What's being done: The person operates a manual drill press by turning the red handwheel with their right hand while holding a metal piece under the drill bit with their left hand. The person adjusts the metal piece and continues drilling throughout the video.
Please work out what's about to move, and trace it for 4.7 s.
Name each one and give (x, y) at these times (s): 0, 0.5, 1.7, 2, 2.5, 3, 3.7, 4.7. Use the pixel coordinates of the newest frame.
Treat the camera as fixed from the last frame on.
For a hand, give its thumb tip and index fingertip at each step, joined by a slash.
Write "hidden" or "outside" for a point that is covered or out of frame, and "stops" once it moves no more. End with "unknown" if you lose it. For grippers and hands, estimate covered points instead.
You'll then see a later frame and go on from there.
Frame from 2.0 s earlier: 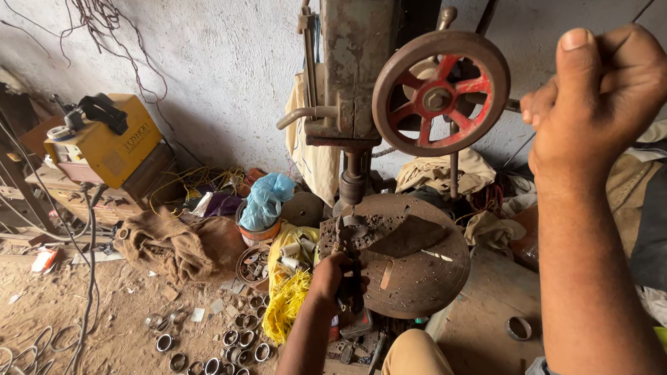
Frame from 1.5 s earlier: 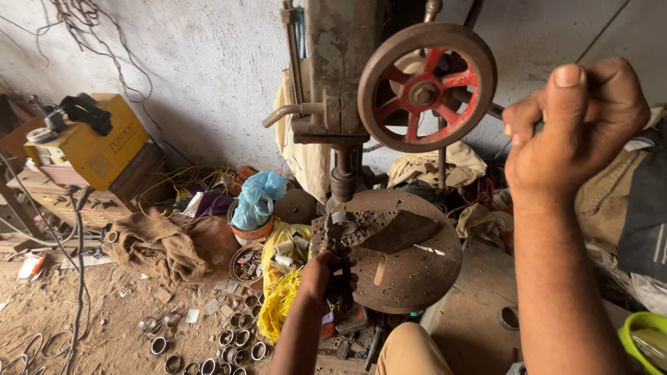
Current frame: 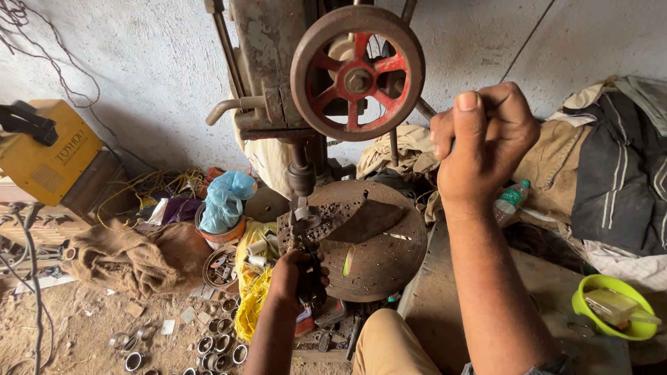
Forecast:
steel drill press feed lever: (426, 109) (432, 104) (430, 100) (432, 99) (432, 98) (432, 101) (428, 129) (445, 96)
black-handled pliers: (305, 265) (303, 264) (313, 255) (314, 254) (316, 252) (315, 253) (317, 257) (317, 259)
metal ring workpiece: (307, 218) (306, 217) (313, 209) stops
left hand: (304, 256)/(316, 246) (302, 255)/(316, 245) (312, 245)/(325, 239) (313, 245)/(325, 241) (313, 242)/(326, 243) (313, 241)/(327, 240) (317, 246)/(330, 247) (317, 249)/(329, 245)
right hand: (468, 97)/(462, 123) (462, 99)/(455, 121) (472, 86)/(466, 108) (475, 84)/(470, 105) (479, 82)/(473, 103) (488, 96)/(475, 124) (460, 151)/(455, 156) (479, 72)/(478, 94)

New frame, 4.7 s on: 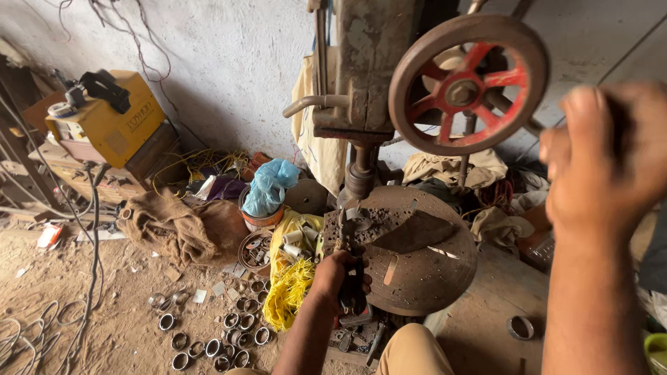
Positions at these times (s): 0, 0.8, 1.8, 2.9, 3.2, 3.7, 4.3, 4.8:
steel drill press feed lever: (535, 129) (525, 145) (491, 177) (497, 177) (494, 172) (490, 170) stops
left hand: (351, 256)/(363, 255) (349, 258)/(362, 255) (346, 264)/(361, 268) (345, 265)/(359, 258) (345, 268)/(360, 267) (350, 266)/(359, 269) (350, 268)/(354, 264) (351, 267)/(353, 263)
right hand: (585, 110)/(577, 134) (578, 134)/(560, 156) (534, 228)/(517, 218) (485, 192)/(473, 164) (480, 180)/(473, 183) (470, 177)/(470, 186) (467, 175)/(475, 180) (468, 177)/(473, 178)

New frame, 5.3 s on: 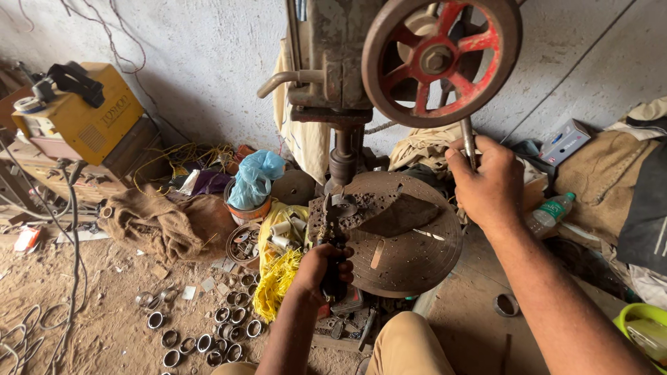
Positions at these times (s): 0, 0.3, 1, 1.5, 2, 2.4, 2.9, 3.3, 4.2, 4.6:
steel drill press feed lever: (469, 140) (470, 141) (466, 139) (453, 132) (453, 129) (455, 129) (464, 138) (467, 139) (464, 133) (462, 139)
black-handled pliers: (331, 256) (331, 255) (324, 283) (332, 272) (334, 258) (329, 247) (326, 255) stops
left hand: (337, 250)/(344, 251) (336, 248)/(352, 240) (317, 290)/(336, 270) (324, 289)/(344, 265) (324, 270)/(344, 247) (320, 261)/(344, 238) (329, 244)/(342, 240) (337, 242)/(344, 243) stops
right hand: (448, 151)/(452, 154) (447, 151)/(451, 155) (442, 155)/(449, 155) (433, 154)/(442, 153) (432, 156)/(444, 152) (435, 156)/(446, 149) (440, 154)/(446, 154) (445, 144)/(459, 130) (443, 156)/(471, 132) (444, 155)/(461, 140)

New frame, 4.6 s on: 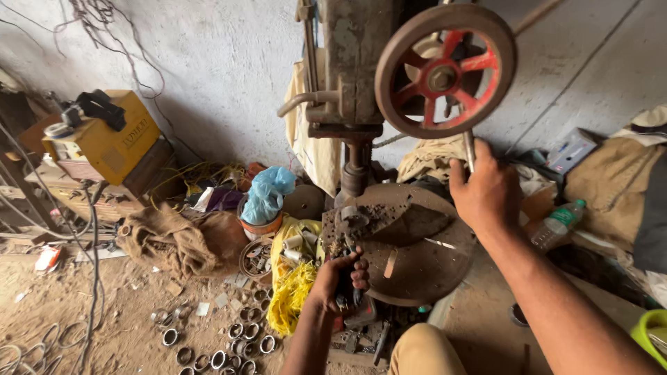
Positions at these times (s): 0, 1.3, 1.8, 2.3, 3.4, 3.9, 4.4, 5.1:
steel drill press feed lever: (470, 148) (465, 146) (469, 153) (467, 151) (468, 150) (466, 149) (489, 127) (501, 128)
left hand: (356, 252)/(361, 249) (354, 252)/(361, 247) (353, 258)/(360, 251) (354, 258)/(359, 251) (353, 256)/(358, 250) (354, 254)/(361, 248) (365, 240)/(369, 240) (359, 246)/(367, 243)
right hand: (454, 164)/(469, 148) (449, 162)/(468, 148) (457, 162)/(468, 146) (456, 162)/(468, 143) (453, 161)/(467, 146) (454, 163)/(466, 149) (482, 121)/(478, 127) (507, 108)/(493, 114)

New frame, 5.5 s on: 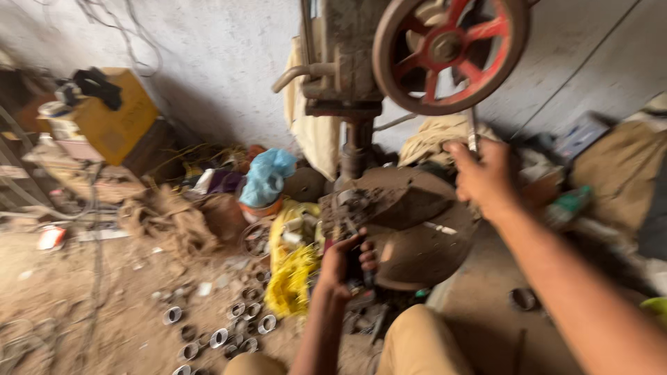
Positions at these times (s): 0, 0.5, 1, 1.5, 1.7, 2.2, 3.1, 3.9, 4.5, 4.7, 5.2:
right hand: (452, 150)/(453, 149) (464, 140)/(455, 150) (458, 140)/(467, 150) (457, 141)/(463, 151) (458, 140)/(463, 148) (459, 140)/(460, 152) (458, 139)/(459, 149) (460, 140)/(463, 156) (462, 140)/(463, 148) stops

